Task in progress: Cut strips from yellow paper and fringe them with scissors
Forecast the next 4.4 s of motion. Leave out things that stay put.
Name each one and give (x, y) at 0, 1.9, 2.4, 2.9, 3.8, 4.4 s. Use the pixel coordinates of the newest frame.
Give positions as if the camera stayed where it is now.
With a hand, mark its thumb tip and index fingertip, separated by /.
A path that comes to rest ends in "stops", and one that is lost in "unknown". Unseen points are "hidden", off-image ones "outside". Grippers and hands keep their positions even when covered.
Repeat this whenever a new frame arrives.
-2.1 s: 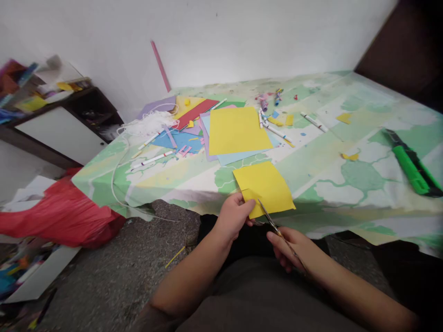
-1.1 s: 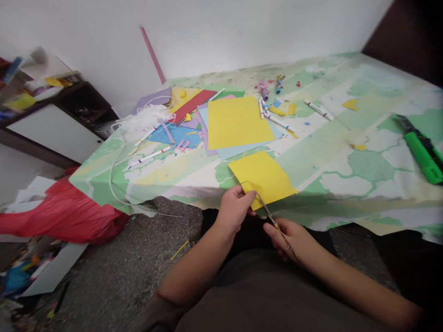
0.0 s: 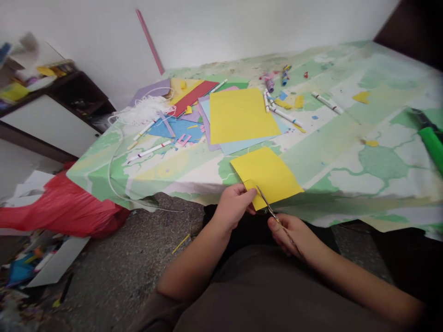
gold-handled scissors: (273, 214) (291, 162) (317, 138) (350, 107) (326, 103) (320, 103)
smaller yellow paper sheet: (267, 176) (274, 162) (334, 144) (418, 119) stops
yellow paper strip: hidden (220, 172) (245, 147) (274, 132) (283, 119) (276, 119)
left hand: (258, 190)/(258, 196) (222, 164)/(222, 168) (247, 142)/(246, 146) (277, 133)/(277, 135) (290, 124)/(285, 123) (291, 117)/(287, 117)
right hand: (263, 219)/(274, 235) (286, 174)/(303, 171) unknown

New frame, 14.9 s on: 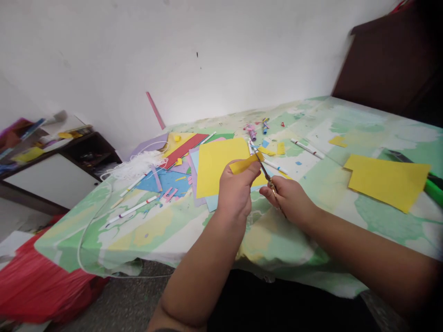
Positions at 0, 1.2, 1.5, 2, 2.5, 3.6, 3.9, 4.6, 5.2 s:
left hand: (262, 160)/(251, 156) (258, 162)/(247, 164) (257, 162)/(247, 162) (254, 160)/(244, 159) (255, 161)/(244, 164) (255, 160)/(245, 161) (253, 161)/(244, 161) (255, 163)/(249, 163) (250, 164)/(249, 165)

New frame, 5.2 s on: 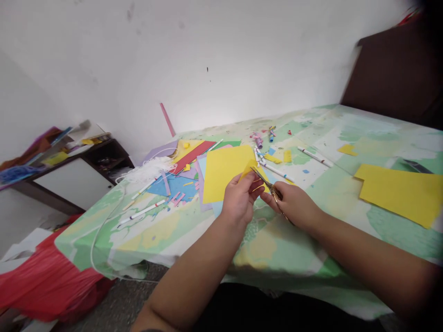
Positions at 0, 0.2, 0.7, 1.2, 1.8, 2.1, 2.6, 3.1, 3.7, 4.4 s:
left hand: (255, 171)/(254, 172) (259, 173)/(257, 176) (258, 178)/(256, 177) (261, 178)/(258, 179) (261, 178)/(260, 180) (261, 175)/(259, 179) (256, 173)/(256, 180) (259, 175)/(259, 181) stops

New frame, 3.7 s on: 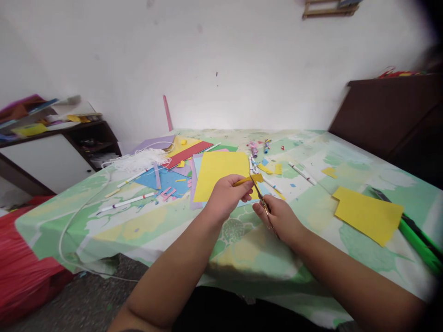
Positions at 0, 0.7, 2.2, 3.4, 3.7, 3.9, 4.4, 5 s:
yellow paper strip: (248, 180) (250, 178) (259, 172) (255, 170) (254, 170) (256, 172) (259, 176) (261, 173)
left hand: (255, 181)/(252, 189) (257, 181)/(253, 189) (262, 175)/(260, 183) (259, 174)/(256, 182) (256, 173)/(254, 184) (257, 175)/(255, 186) (261, 180)/(258, 193) (262, 178)/(257, 190)
right hand: (251, 204)/(266, 213) (251, 202)/(264, 212) (256, 197)/(262, 209) (252, 198)/(260, 209) (251, 198)/(260, 211) (250, 200)/(259, 210) stops

